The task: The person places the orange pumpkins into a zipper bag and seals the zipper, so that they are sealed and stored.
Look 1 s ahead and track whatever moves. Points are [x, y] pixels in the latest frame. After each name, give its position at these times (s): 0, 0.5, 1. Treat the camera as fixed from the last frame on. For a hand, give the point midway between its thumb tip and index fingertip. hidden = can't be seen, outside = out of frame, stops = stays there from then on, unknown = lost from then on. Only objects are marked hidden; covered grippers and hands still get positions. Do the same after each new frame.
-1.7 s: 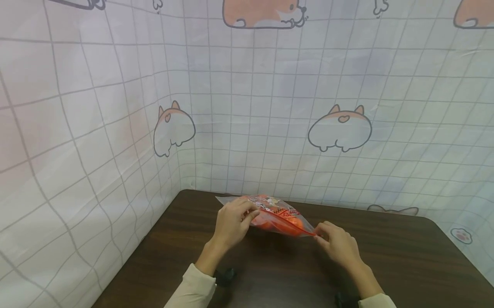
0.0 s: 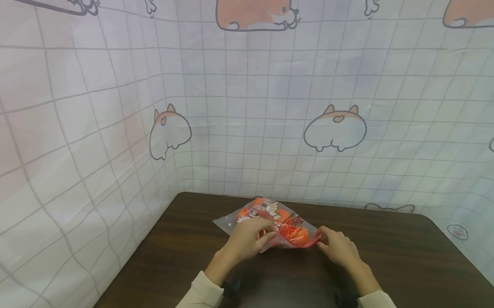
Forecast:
left hand: [274, 231] [278, 245] [287, 264]

